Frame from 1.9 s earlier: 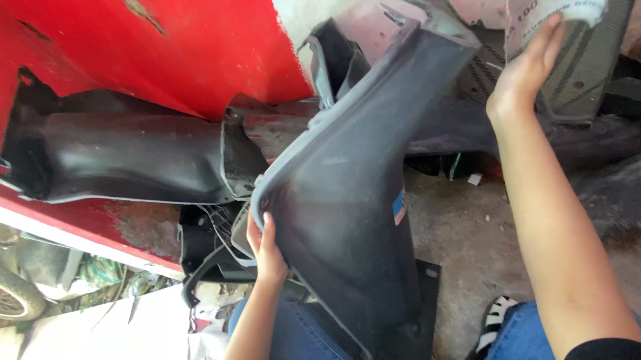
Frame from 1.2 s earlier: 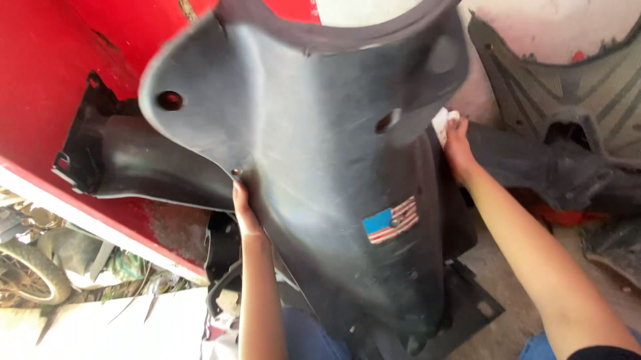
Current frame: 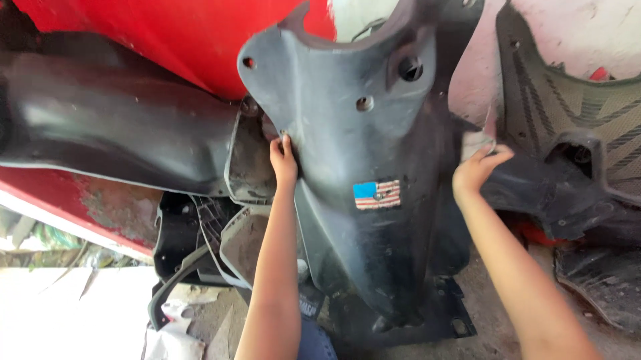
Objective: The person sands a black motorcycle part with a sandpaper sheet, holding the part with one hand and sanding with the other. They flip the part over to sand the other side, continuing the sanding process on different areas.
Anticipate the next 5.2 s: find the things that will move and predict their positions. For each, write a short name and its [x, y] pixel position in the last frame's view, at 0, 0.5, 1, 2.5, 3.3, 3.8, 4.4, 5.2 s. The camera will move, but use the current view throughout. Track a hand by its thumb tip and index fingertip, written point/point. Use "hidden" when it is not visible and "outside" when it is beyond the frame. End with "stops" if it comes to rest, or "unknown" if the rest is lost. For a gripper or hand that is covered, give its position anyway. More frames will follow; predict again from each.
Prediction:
black motorcycle panel with flag sticker: [373, 165] [377, 168] [378, 169] [387, 172] [389, 169] [388, 171] [384, 174] [385, 167]
reddish-brown sandpaper sheet: [479, 142] [459, 108] [412, 104] [336, 112] [333, 133] [323, 127] [327, 101] [354, 71]
right hand: [492, 144]/[496, 145] [482, 114]/[497, 108] [397, 141]/[413, 108] [333, 139]/[316, 110] [326, 156]/[315, 135] [325, 152]/[312, 124] [314, 140]/[306, 110] [333, 116]/[314, 91]

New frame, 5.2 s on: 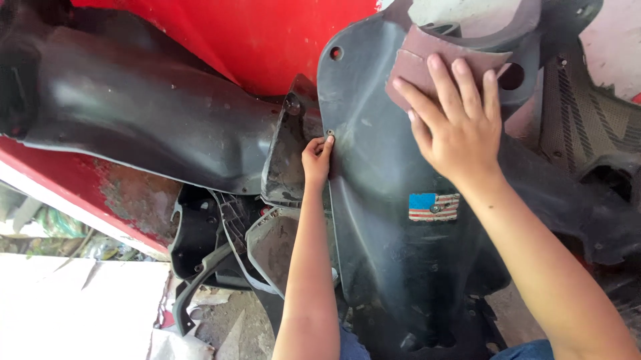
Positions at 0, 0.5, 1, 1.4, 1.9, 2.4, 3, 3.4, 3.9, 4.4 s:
black motorcycle panel with flag sticker: [426, 175] [419, 175] [436, 173] [447, 177] [449, 172] [449, 171] [444, 168] [450, 165] stops
reddish-brown sandpaper sheet: [443, 72] [443, 98] [434, 105] [424, 119] [436, 129] [443, 128] [453, 113] [473, 97] [485, 101] [512, 91]
left hand: [331, 139]/[330, 139] [329, 139]/[329, 141] [322, 94]/[312, 86] [459, 57]/[452, 28] [457, 54]/[439, 27] [462, 70]/[407, 26] [455, 62]/[405, 29] [460, 61]/[413, 23] [462, 66]/[437, 20] [464, 68]/[439, 24]
right hand: [406, 120]/[392, 90] [423, 132]/[407, 106] [417, 141]/[396, 116] [404, 153]/[393, 130] [417, 169]/[396, 147] [421, 162]/[416, 149] [445, 149]/[445, 121] [450, 138]/[473, 100] [475, 122]/[506, 103] [493, 110]/[505, 68]

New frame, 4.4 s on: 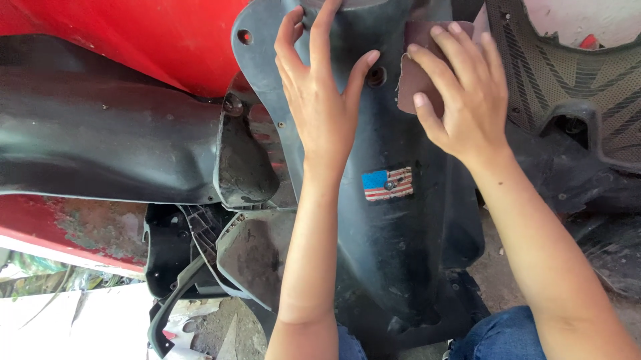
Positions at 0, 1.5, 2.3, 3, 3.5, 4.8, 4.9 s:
black motorcycle panel with flag sticker: [385, 156] [384, 160] [386, 161] [388, 158] [393, 159] [407, 159] [404, 159]
reddish-brown sandpaper sheet: [433, 66] [430, 64] [444, 42] [432, 62] [435, 80] [427, 83] [428, 90]
right hand: [419, 90]/[422, 43] [444, 78]/[422, 55] [449, 51]/[445, 16] [419, 80]/[415, 50] [441, 88]/[456, 46] [425, 93]/[462, 55] [420, 99]/[460, 59]

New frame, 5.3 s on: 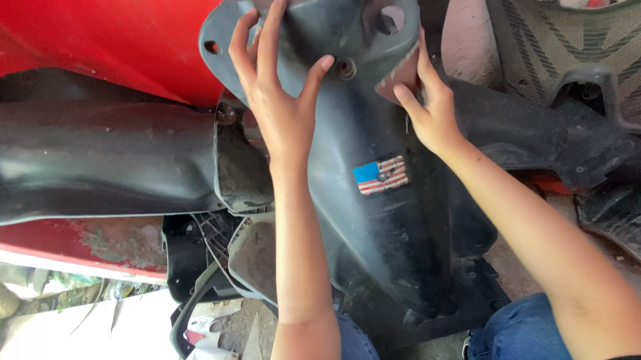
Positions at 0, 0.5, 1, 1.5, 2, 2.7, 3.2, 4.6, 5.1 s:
black motorcycle panel with flag sticker: [374, 148] [370, 148] [363, 153] [353, 158] [349, 160] [350, 158] [358, 154] [403, 142] [401, 141]
reddish-brown sandpaper sheet: [402, 76] [397, 85] [380, 96] [359, 128] [361, 148] [385, 138] [406, 143] [400, 74] [396, 75]
left hand: [332, 59]/[280, 15] [328, 57]/[275, 17] [326, 60]/[272, 25] [320, 59]/[265, 30] [317, 59]/[259, 38] [317, 58]/[258, 32] [320, 59]/[261, 28] [331, 67]/[275, 20] [329, 68]/[272, 19]
right hand: [397, 85]/[426, 34] [393, 99]/[420, 49] [370, 129]/[394, 87] [348, 163]/[333, 134] [354, 176]/[338, 150] [391, 162]/[383, 131] [400, 159]/[404, 140] [404, 70]/[411, 45] [410, 57]/[402, 51]

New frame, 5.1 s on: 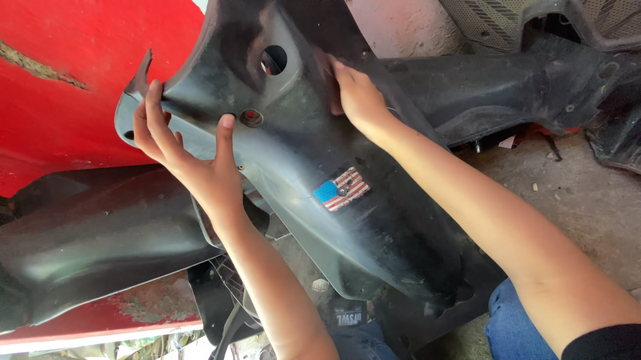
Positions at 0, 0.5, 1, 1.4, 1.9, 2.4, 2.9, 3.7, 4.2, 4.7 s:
black motorcycle panel with flag sticker: [334, 160] [331, 165] [329, 165] [323, 168] [321, 168] [315, 166] [317, 168] [321, 165] [312, 163] [308, 166]
reddish-brown sandpaper sheet: [334, 85] [339, 86] [342, 94] [347, 95] [344, 109] [355, 112] [356, 117] [353, 115] [348, 139] [364, 148]
right hand: [337, 65]/[333, 59] [341, 83]/[343, 63] [341, 90]/[344, 75] [344, 96]/[348, 78] [345, 113]/[350, 93] [358, 117]/[362, 94] [363, 123]/[360, 96] [360, 116]/[358, 91] [355, 146]/[357, 114] [369, 155]/[375, 120]

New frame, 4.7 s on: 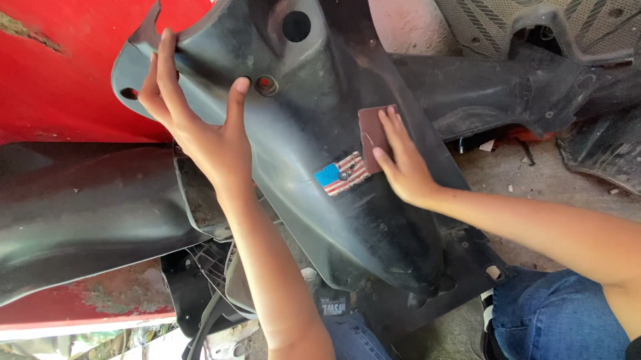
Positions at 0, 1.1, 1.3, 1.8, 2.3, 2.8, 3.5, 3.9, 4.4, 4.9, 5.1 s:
black motorcycle panel with flag sticker: [335, 146] [331, 149] [330, 150] [328, 150] [325, 150] [324, 151] [317, 157] [314, 161] [307, 164] [294, 173] [295, 178]
reddish-brown sandpaper sheet: [377, 137] [379, 132] [368, 145] [359, 144] [384, 159] [372, 159] [335, 144] [329, 136] [321, 153] [294, 154] [297, 156]
left hand: [254, 77]/[171, 50] [255, 79]/[174, 48] [252, 78]/[173, 49] [251, 78]/[174, 48] [253, 79]/[175, 49] [252, 77]/[172, 50] [252, 80]/[174, 55] [249, 78]/[171, 59] [246, 78]/[167, 63] [237, 81]/[176, 75] [225, 89]/[159, 89]
right hand: [381, 145]/[389, 110] [383, 142]/[389, 108] [369, 161]/[373, 119] [358, 163]/[363, 120] [384, 165]/[400, 133] [366, 174]/[381, 131] [345, 182]/[325, 149] [342, 185]/[315, 162] [337, 198]/[306, 182] [310, 181]/[278, 166] [311, 181]/[281, 168]

